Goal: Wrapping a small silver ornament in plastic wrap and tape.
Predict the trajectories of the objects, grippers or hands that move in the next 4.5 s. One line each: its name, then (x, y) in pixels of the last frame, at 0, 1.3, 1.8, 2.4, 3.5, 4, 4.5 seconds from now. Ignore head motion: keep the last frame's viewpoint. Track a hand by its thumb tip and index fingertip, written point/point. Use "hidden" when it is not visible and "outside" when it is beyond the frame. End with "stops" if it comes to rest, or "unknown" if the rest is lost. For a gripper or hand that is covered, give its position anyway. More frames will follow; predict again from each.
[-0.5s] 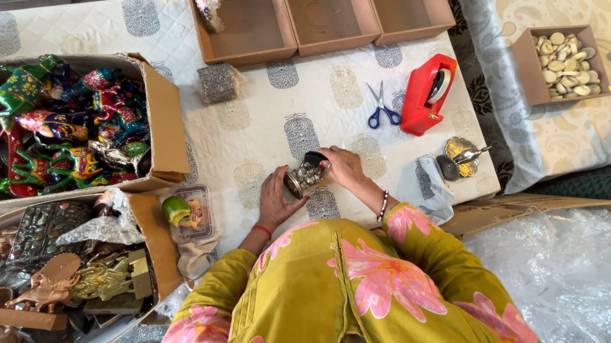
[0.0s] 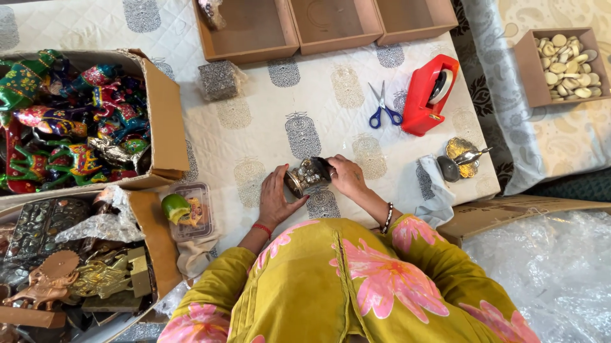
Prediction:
small black polishing pad: (326, 168) (316, 168) (317, 166) (302, 176) (305, 172) (311, 171) (315, 170)
right hand: (330, 170)/(324, 161) (333, 174)/(315, 162) (334, 171)/(315, 161) (321, 176)/(303, 168) (324, 173)/(305, 165) (330, 174)/(309, 165) (332, 173)/(313, 162)

